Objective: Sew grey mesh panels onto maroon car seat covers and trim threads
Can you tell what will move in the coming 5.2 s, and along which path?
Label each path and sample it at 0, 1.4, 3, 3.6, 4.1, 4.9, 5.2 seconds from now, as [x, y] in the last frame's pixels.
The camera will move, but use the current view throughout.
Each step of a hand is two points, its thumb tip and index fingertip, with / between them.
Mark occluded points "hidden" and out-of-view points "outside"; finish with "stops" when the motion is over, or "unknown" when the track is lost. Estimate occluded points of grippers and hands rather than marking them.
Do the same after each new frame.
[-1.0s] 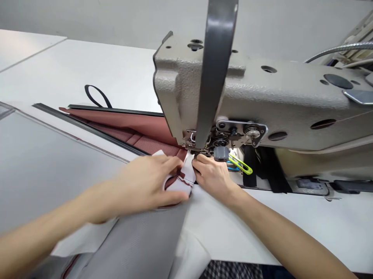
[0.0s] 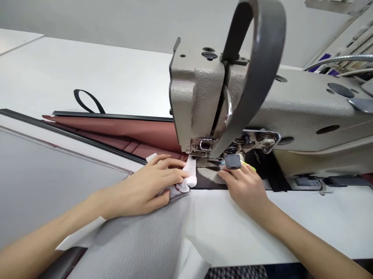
grey and maroon car seat cover: [87, 177] [90, 181] [100, 183] [102, 174] [95, 183] [96, 176] [94, 174]
blue thread snips: [225, 165] [243, 171] stops
left hand: [166, 190]/[186, 187] [184, 184]/[191, 174] [154, 229]/[141, 232] [174, 194]/[185, 190] [173, 191]/[188, 190] [179, 178]/[187, 180] [181, 170]/[188, 173]
right hand: [229, 172]/[221, 173] [207, 172]/[198, 171] [195, 194]/[193, 197] [195, 189]/[195, 193] [198, 186]/[194, 190] [197, 176]/[193, 178] [201, 173]/[195, 170]

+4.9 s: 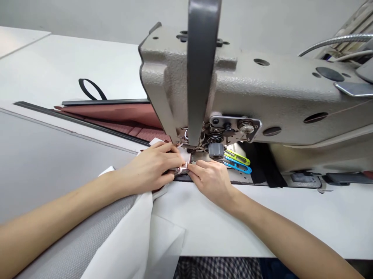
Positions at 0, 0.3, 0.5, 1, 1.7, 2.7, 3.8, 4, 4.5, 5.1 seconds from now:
grey and maroon car seat cover: [87, 164] [86, 163] [85, 161] [85, 173] [76, 173] [67, 181] [92, 163] [88, 165] [85, 166] [82, 175]
left hand: [170, 170]/[179, 172] [173, 163]/[180, 166] [176, 162]/[179, 162] [166, 171]/[181, 166] [174, 164]/[177, 158] [165, 171]/[174, 169] [170, 164]/[182, 163] [174, 167]/[185, 167] [179, 165]/[185, 158] [195, 159]/[190, 151]
right hand: [189, 169]/[187, 171] [194, 166]/[189, 163] [195, 164]/[190, 160] [192, 165]/[185, 161] [190, 159]/[186, 155] [192, 166]/[185, 167] [194, 159]/[186, 157] [197, 164]/[187, 161] [200, 160]/[193, 155] [111, 229]/[144, 178]

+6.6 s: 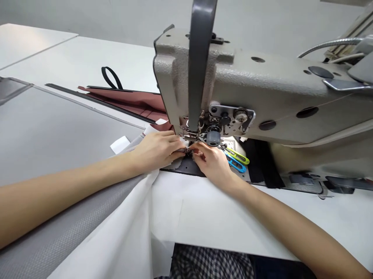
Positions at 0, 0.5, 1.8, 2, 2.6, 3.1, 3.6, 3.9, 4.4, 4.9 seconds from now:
grey and maroon car seat cover: [90, 146] [86, 152] [94, 143] [93, 142] [93, 140] stops
left hand: [186, 152]/[184, 149] [170, 160]/[179, 147] [168, 155]/[183, 152] [169, 156]/[184, 154] [170, 155]/[187, 150] [172, 154]/[184, 150] [172, 155]/[182, 153] [172, 153]/[184, 152] [171, 151]/[181, 152] [174, 149]/[180, 149]
right hand: [197, 154]/[191, 150] [194, 153]/[191, 152] [196, 159]/[187, 154] [196, 160]/[186, 155] [200, 162]/[187, 155] [200, 161]/[188, 156] [201, 160]/[191, 154] [201, 161]/[190, 154] [200, 160]/[190, 155] [199, 160]/[190, 158]

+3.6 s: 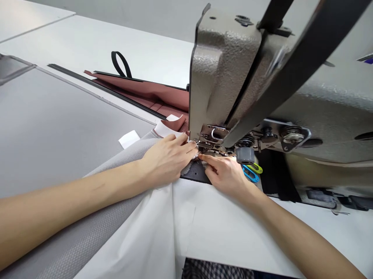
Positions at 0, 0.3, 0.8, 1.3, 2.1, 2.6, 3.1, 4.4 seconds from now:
left hand: [181, 159]/[191, 157] [181, 157]/[194, 157] [181, 155]/[191, 156] [184, 153]/[189, 153] [186, 154]/[195, 154] [184, 156]/[195, 151] [46, 144]/[70, 138] unknown
right hand: [212, 166]/[200, 158] [212, 167]/[199, 159] [210, 166]/[199, 159] [209, 166]/[199, 162] [210, 166]/[199, 161] [210, 167]/[199, 168] [208, 173]/[199, 173] unknown

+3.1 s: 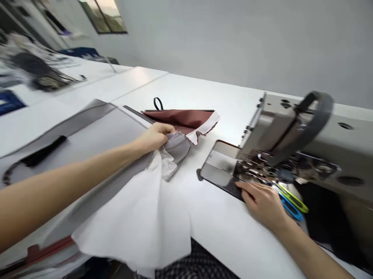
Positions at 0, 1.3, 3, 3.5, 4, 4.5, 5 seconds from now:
grey and maroon car seat cover: [108, 159] [11, 201] [76, 228] [55, 236] [57, 227] [108, 208] [127, 207]
blue thread snips: [288, 206] [288, 206] [288, 206] [288, 206] [288, 206] [281, 199] outside
left hand: [167, 142]/[173, 141] [107, 235]/[123, 229] unknown
right hand: [245, 187]/[236, 186] [161, 203]/[152, 216] outside outside [151, 265]/[136, 249] [289, 209]/[291, 208] outside

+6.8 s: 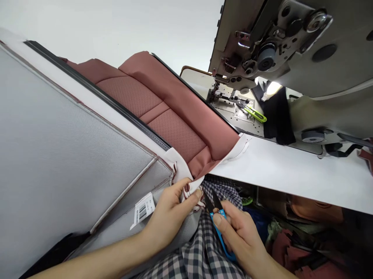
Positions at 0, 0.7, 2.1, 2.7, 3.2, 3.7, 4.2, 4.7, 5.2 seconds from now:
blue thread snips: [220, 222] [223, 223] [224, 219] [221, 212] [221, 223] [228, 213] [217, 197] [216, 189] [215, 194]
left hand: [203, 188]/[195, 200] [203, 189]/[192, 203] [202, 191]/[193, 204] [202, 191]/[193, 205] [200, 190]/[190, 205] [200, 190]/[192, 202] [199, 192]/[191, 204] [199, 194]/[192, 205] [199, 199]/[196, 213]
right hand: [213, 212]/[219, 228] [215, 214]/[217, 230] [216, 211]/[229, 227] [218, 205]/[220, 218] [213, 214]/[225, 231] [225, 206]/[220, 214] [207, 194]/[205, 191] [202, 189]/[202, 201] [203, 194]/[199, 203]

